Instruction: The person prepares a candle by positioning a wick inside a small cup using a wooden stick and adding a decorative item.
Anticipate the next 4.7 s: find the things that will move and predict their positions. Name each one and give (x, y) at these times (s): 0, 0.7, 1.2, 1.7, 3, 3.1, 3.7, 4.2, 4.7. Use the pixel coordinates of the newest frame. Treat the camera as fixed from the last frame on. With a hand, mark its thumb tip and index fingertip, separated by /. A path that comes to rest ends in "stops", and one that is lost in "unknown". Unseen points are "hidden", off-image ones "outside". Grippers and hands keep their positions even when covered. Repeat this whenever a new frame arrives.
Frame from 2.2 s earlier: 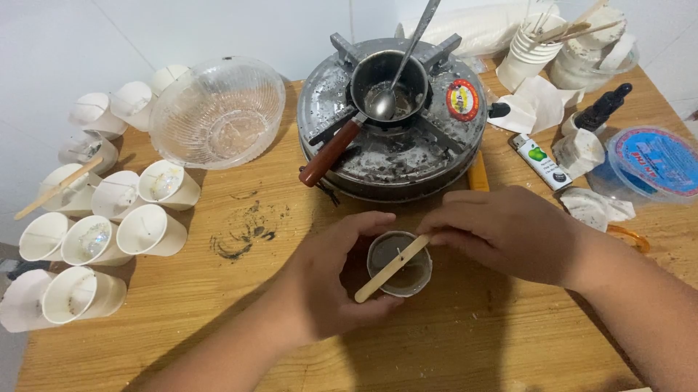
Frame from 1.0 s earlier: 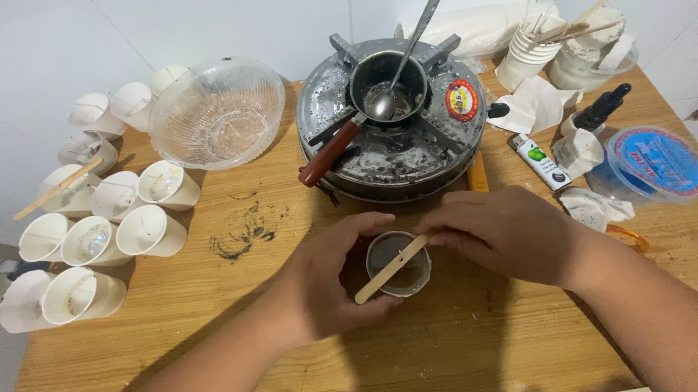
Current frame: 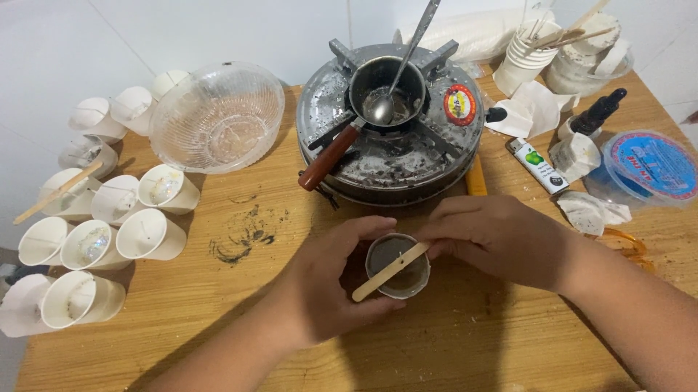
wooden craft stick with a center hole: (390, 271) (390, 270) (391, 271) (390, 271) (387, 263) (387, 263) (387, 255) (401, 215) (426, 199)
right hand: (432, 247)/(415, 240) (431, 244)/(416, 238) (429, 245)/(417, 239) (427, 245)/(418, 241) (436, 233)/(415, 231) (436, 233)/(418, 231) (433, 236)/(419, 226) (452, 220)/(444, 208) (474, 205)/(482, 227)

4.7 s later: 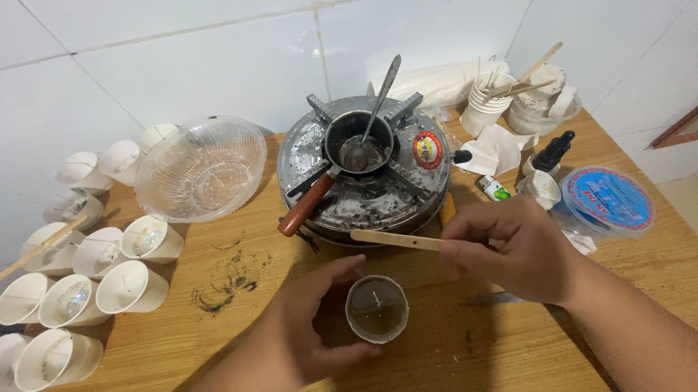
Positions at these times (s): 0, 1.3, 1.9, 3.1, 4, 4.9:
wooden craft stick with a center hole: (399, 241) (410, 281) stops
small clear plastic bag: (440, 121) (440, 121) (440, 121) (440, 121) (445, 129) (358, 248)
left hand: (378, 355)/(365, 258) (374, 347)/(370, 275) (371, 344)/(365, 267) (367, 339)/(365, 272) (368, 339)/(368, 272) (321, 324)/(262, 216)
right hand: (443, 246)/(453, 267) (436, 238)/(427, 226) (444, 229)/(458, 228) (459, 143)/(472, 159) (450, 137)/(457, 153) (409, 240)/(425, 258)

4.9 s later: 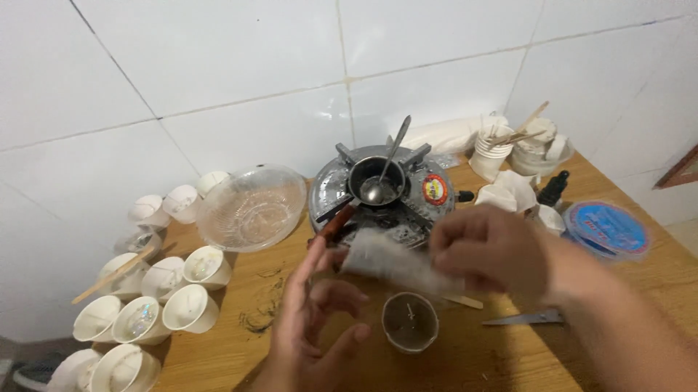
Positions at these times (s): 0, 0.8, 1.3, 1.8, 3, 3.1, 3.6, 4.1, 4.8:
small clear plastic bag: (395, 265) (365, 294) (357, 298) (356, 309) (345, 305) (324, 297) (354, 334) stops
small gold decorative flake: hidden hidden hidden hidden (402, 301) (407, 284) (405, 286) (417, 295) (406, 311)
left hand: (367, 328)/(316, 241) (357, 307)/(362, 292) (357, 308)/(358, 303) (380, 326)/(382, 327) (340, 315)/(340, 302) (316, 302)/(318, 285) (335, 308)/(306, 289) (397, 326)/(388, 304) (400, 313)/(399, 313)
right hand: (435, 262)/(449, 277) (414, 300)/(410, 291) (410, 299)/(402, 295) (407, 309)/(392, 315) (409, 302)/(406, 297) (416, 284)/(414, 280) (412, 281)/(415, 283) (426, 288)/(423, 290) (415, 311)/(409, 308)

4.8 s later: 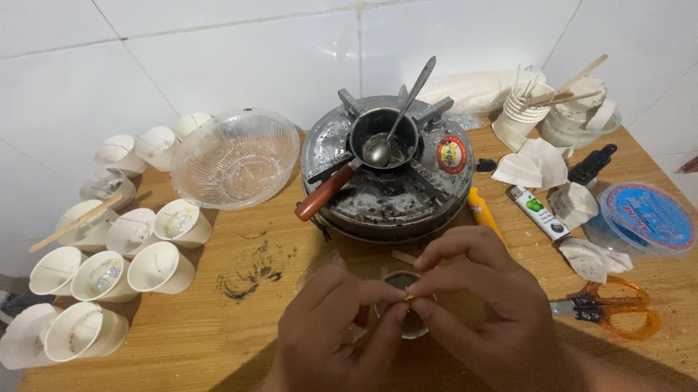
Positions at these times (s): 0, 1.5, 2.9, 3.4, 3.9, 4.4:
small gold decorative flake: (408, 297) (417, 287) (416, 300) (419, 306) stops
right hand: (418, 297)/(412, 293) (426, 278)/(432, 282) (427, 296)/(426, 297) (430, 306)/(431, 252) (431, 299)/(430, 304) (428, 304)/(430, 304)

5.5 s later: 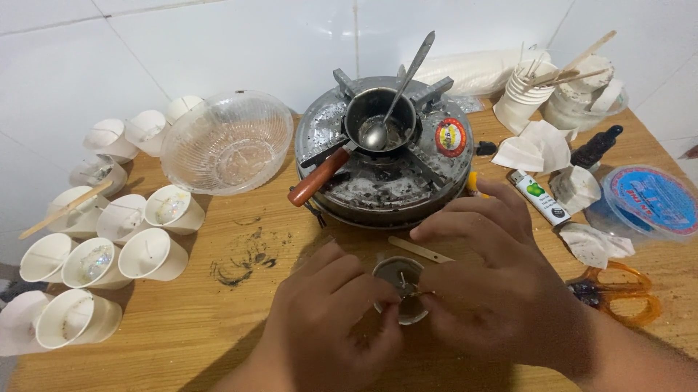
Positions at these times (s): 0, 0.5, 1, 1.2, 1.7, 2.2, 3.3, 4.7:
left hand: (389, 296)/(388, 303) (391, 293)/(387, 295) (393, 278)/(391, 284) (382, 278)/(390, 283) (385, 313)/(374, 320) (386, 316)/(379, 315) (386, 292)/(378, 299) (398, 294)/(389, 303)

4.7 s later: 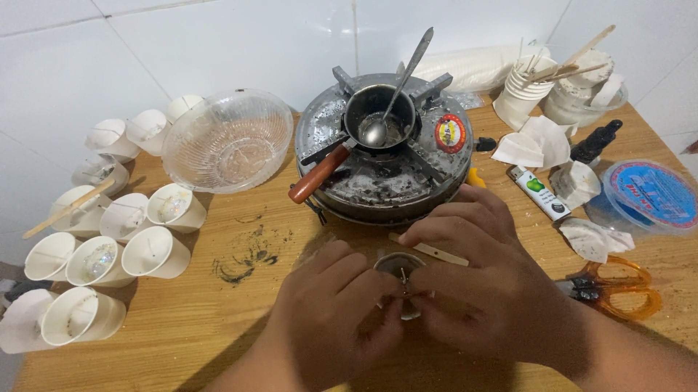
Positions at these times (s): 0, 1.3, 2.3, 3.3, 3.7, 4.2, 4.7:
small gold decorative flake: (407, 295) (416, 284) (414, 284) (402, 293) (412, 284) stops
left hand: (398, 289)/(389, 298) (379, 275)/(373, 283) (379, 273)/(382, 275) (390, 284)/(387, 296) (385, 273)/(381, 280) (387, 274)/(377, 277) (388, 271)/(389, 267)

